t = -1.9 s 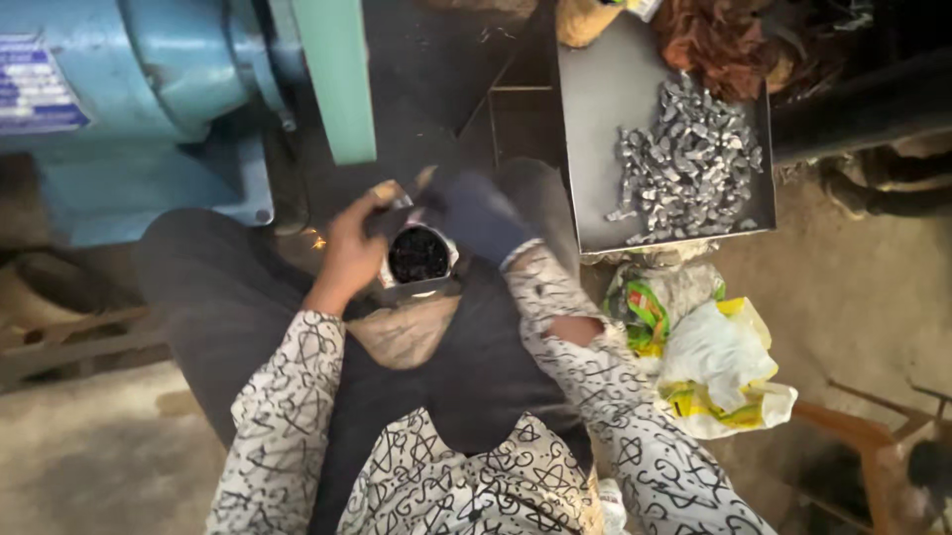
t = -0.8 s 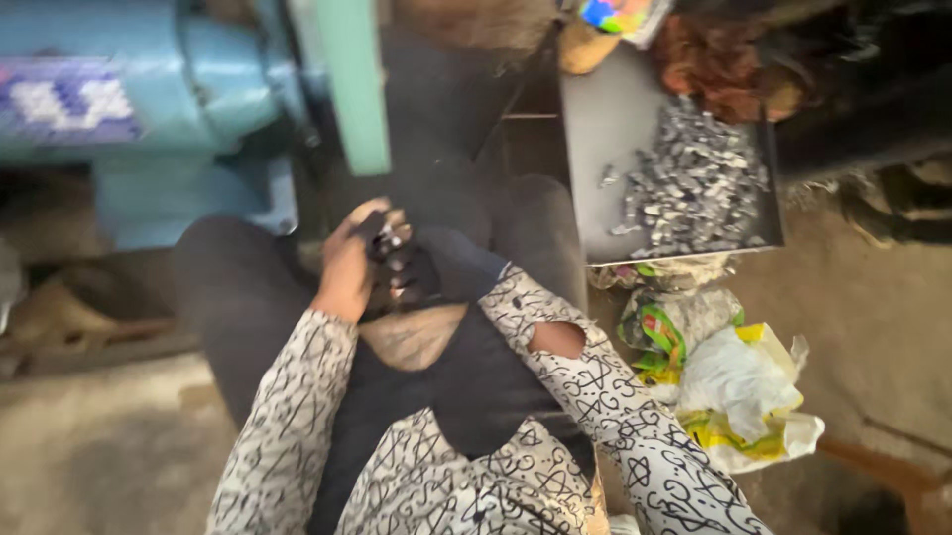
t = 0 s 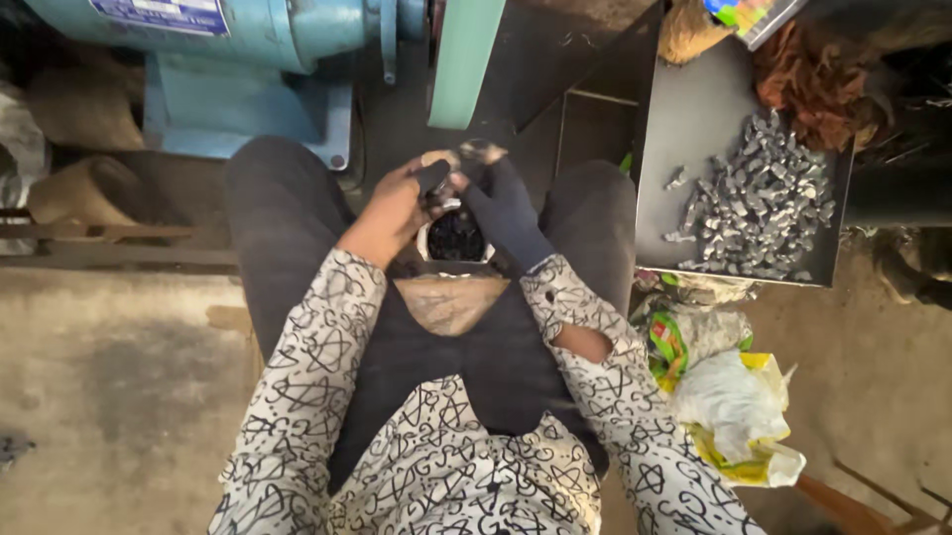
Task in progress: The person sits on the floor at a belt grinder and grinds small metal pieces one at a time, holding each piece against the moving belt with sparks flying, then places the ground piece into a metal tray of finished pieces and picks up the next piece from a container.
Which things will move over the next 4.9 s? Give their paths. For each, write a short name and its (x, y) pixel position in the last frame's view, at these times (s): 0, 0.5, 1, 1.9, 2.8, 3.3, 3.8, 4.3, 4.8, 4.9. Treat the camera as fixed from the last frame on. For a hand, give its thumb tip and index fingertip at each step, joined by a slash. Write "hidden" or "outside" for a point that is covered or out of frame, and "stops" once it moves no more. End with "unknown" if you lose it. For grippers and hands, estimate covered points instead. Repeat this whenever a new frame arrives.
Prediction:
small metal piece: (451, 175) (474, 134) (458, 160) (449, 139) hidden hidden hidden hidden hidden hidden
small metal piece: hidden hidden hidden hidden (486, 171) (443, 162) (449, 145) (468, 133) (451, 170) (454, 166)
left hand: (437, 170)/(448, 164) (461, 165)/(474, 140) (435, 170)/(445, 146) (433, 168)/(444, 138) (446, 203)/(463, 172) (432, 160)/(445, 156) (439, 161)/(449, 149) (455, 159)/(472, 139) (437, 170)/(446, 151) (434, 163)/(440, 147)
right hand: (457, 179)/(457, 165) (487, 136)/(476, 143) (460, 159)/(460, 158) (457, 159)/(455, 171) (497, 171)/(502, 142) (455, 169)/(446, 181) (456, 160)/(452, 162) (482, 137)/(471, 146) (464, 173)/(459, 173) (452, 170)/(459, 160)

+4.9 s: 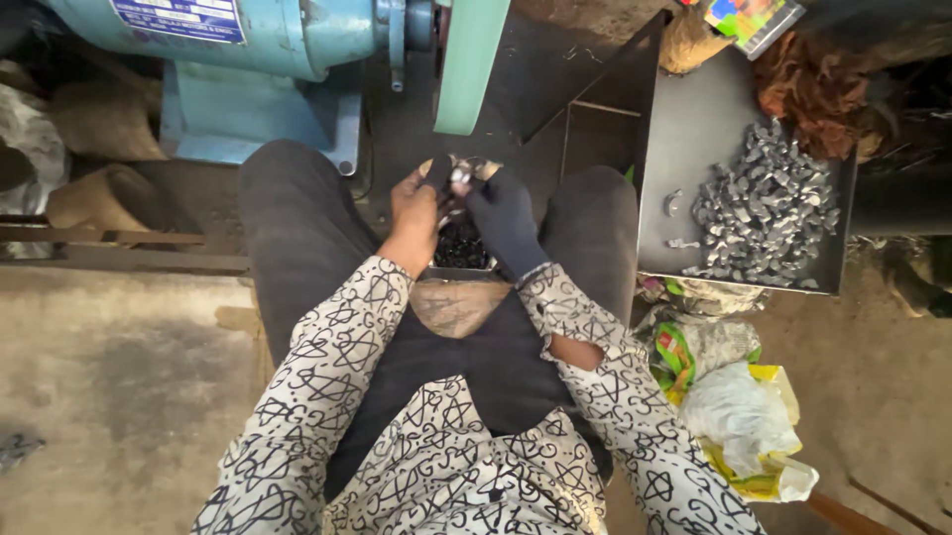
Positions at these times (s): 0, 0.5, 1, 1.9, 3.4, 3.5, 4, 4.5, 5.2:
small metal piece: (460, 174) (474, 160) (462, 150) hidden hidden hidden hidden hidden hidden
small metal piece: (672, 202) (672, 202) (672, 202) (495, 172) (455, 172) (475, 148) (465, 176) (483, 143) (467, 152)
left hand: (440, 171)/(446, 156) (464, 173)/(473, 148) (460, 168)/(466, 159) (449, 221)/(446, 162) (426, 182)/(431, 155) (454, 165)/(465, 151) (444, 191)/(456, 160) (461, 180)/(471, 155) (459, 174)/(466, 158)
right hand: (458, 176)/(465, 167) (485, 174)/(479, 176) (467, 172)/(464, 181) (507, 152)/(505, 154) (468, 172)/(466, 180) (482, 148)/(477, 159) (474, 180)/(471, 176) (503, 140)/(490, 143) (466, 173)/(466, 174)

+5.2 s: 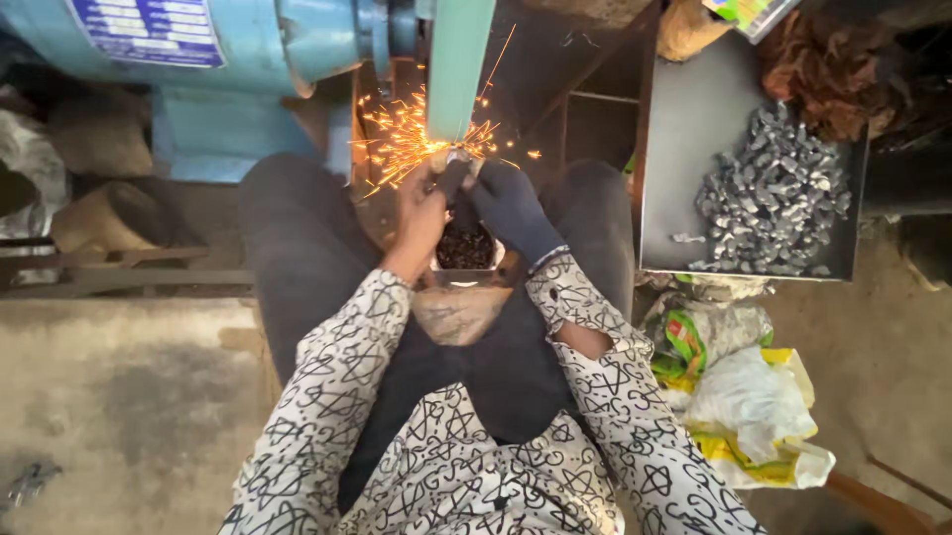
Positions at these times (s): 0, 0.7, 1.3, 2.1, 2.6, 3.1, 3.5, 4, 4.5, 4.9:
small metal piece: hidden hidden (444, 202) (455, 168) (473, 143) (457, 166) (478, 149) (449, 146) hidden hidden
left hand: (453, 176)/(460, 159) (511, 274)/(531, 248) (431, 182)/(442, 170) (440, 180)/(449, 169) (469, 177)/(479, 150) (433, 178)/(436, 154) (454, 182)/(464, 150) (447, 164)/(454, 156) (496, 294)/(517, 250) (474, 267)/(504, 233)
right hand: (460, 175)/(460, 176) (676, 190)/(692, 173) (449, 200)/(434, 217) (467, 188)/(476, 168) (489, 143)/(476, 143) (459, 175)/(456, 167) (491, 147)/(478, 151) (459, 164)/(451, 179) (678, 157)/(703, 132) (687, 178)/(698, 164)

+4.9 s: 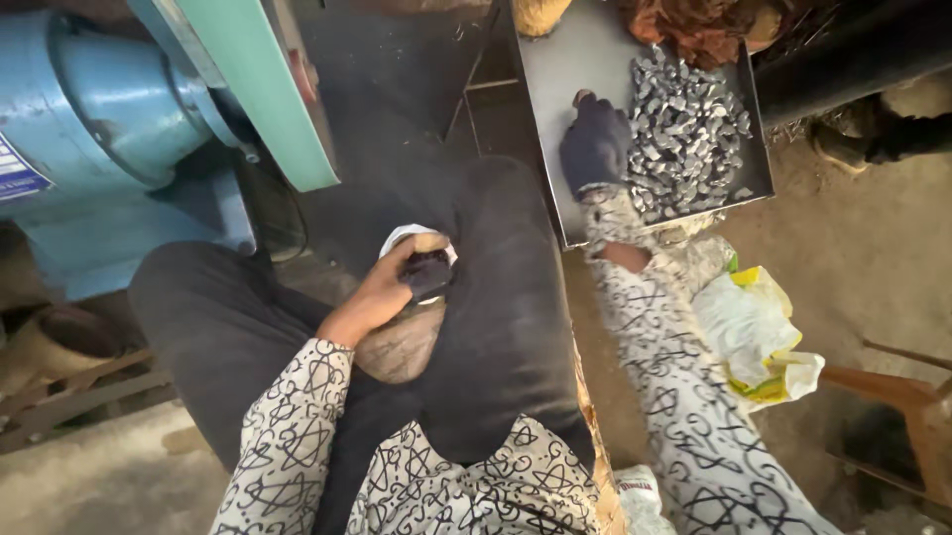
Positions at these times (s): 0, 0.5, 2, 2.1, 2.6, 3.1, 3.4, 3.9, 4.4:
small metal piece: hidden (545, 125) (340, 201) (353, 209) (371, 173) (359, 197) (365, 168) (348, 180) hidden
left hand: (409, 289)/(430, 247) (395, 258)/(405, 220) (340, 224)/(343, 201) (340, 225)/(344, 208) (369, 208)/(370, 179) (346, 215)/(342, 191) (351, 204)/(357, 181) (343, 202)/(351, 190) (377, 258)/(381, 209)
right hand: (589, 141)/(596, 123) (550, 118)/(547, 107) (360, 217)/(366, 211) (358, 233)/(363, 228) (382, 170)/(373, 172) (352, 205)/(354, 198) (378, 159)/(368, 163) (360, 202)/(359, 212) (463, 170)/(461, 143)

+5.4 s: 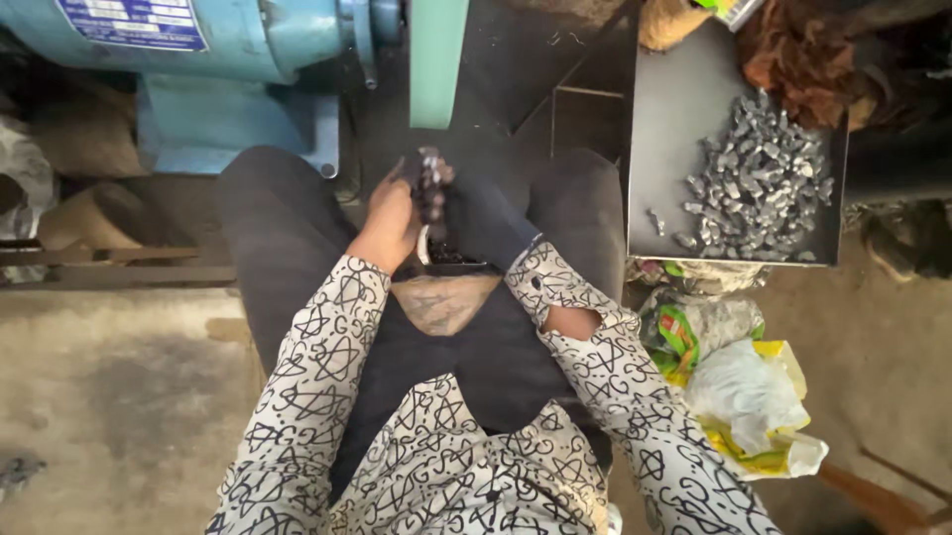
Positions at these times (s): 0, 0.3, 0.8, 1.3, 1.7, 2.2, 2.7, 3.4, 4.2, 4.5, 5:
small metal piece: (431, 165) (439, 145) (431, 174) (456, 161) (449, 143) (446, 155) (446, 154) hidden hidden hidden hidden
small metal piece: (656, 223) (656, 223) (656, 223) (656, 223) (656, 223) (656, 223) (656, 223) (472, 176) (439, 144) (432, 194) (464, 138)
left hand: (423, 161)/(437, 153) (435, 151)/(451, 150) (409, 171)/(415, 152) (443, 166)/(447, 144) (429, 168)/(434, 144) (436, 197)/(443, 149) (433, 192)/(442, 155) (449, 199)/(466, 166) (436, 153)/(453, 146) (426, 182)/(440, 168) (455, 171)/(464, 140)
right hand: (439, 166)/(436, 183) (450, 147)/(451, 167) (439, 170)/(437, 182) (464, 157)/(456, 169) (458, 143)/(458, 153) (458, 182)/(454, 170) (457, 185)/(450, 165) (479, 181)/(486, 178) (453, 147)/(446, 161) (446, 183)/(450, 166) (481, 137)/(466, 143)

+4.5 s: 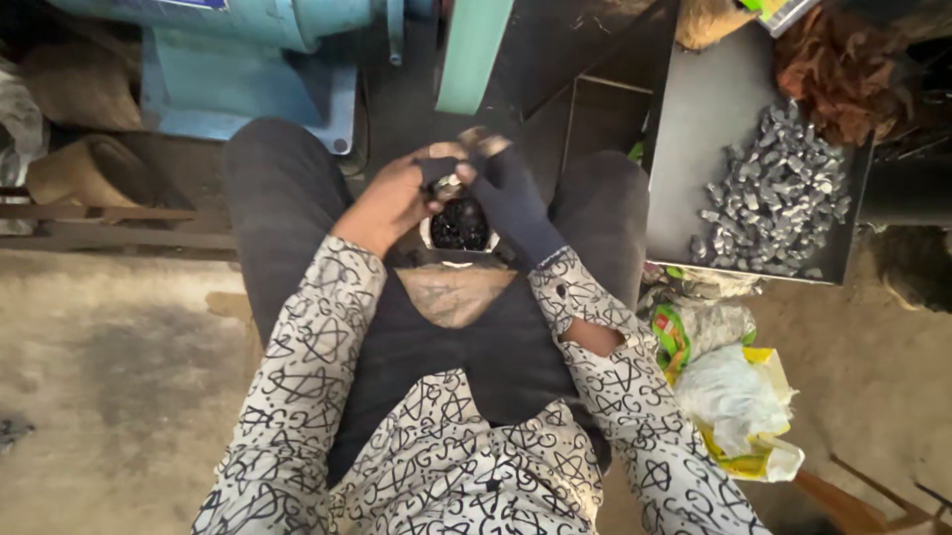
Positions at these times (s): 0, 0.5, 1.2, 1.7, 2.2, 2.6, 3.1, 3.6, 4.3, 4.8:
small metal piece: (451, 178) (487, 123) (454, 162) (491, 128) (462, 125) hidden hidden hidden hidden hidden
small metal piece: hidden hidden hidden hidden hidden hidden (482, 152) (460, 128) (453, 167) (479, 142)
left hand: (443, 164)/(458, 151) (473, 155)/(485, 124) (442, 132)/(453, 126) (468, 154)/(480, 131) (456, 145)/(463, 141) (454, 233)/(472, 179) (445, 197)/(448, 139) (444, 151)/(459, 131) (430, 161)/(436, 137) (458, 166)/(470, 126)
right hand: (465, 168)/(470, 150) (504, 122)/(487, 127) (448, 174)/(463, 151) (502, 132)/(490, 131) (465, 150)/(467, 160) (659, 178)/(676, 146) (510, 141)/(523, 139) (471, 132)/(460, 143) (455, 162)/(452, 171) (488, 142)/(476, 156)

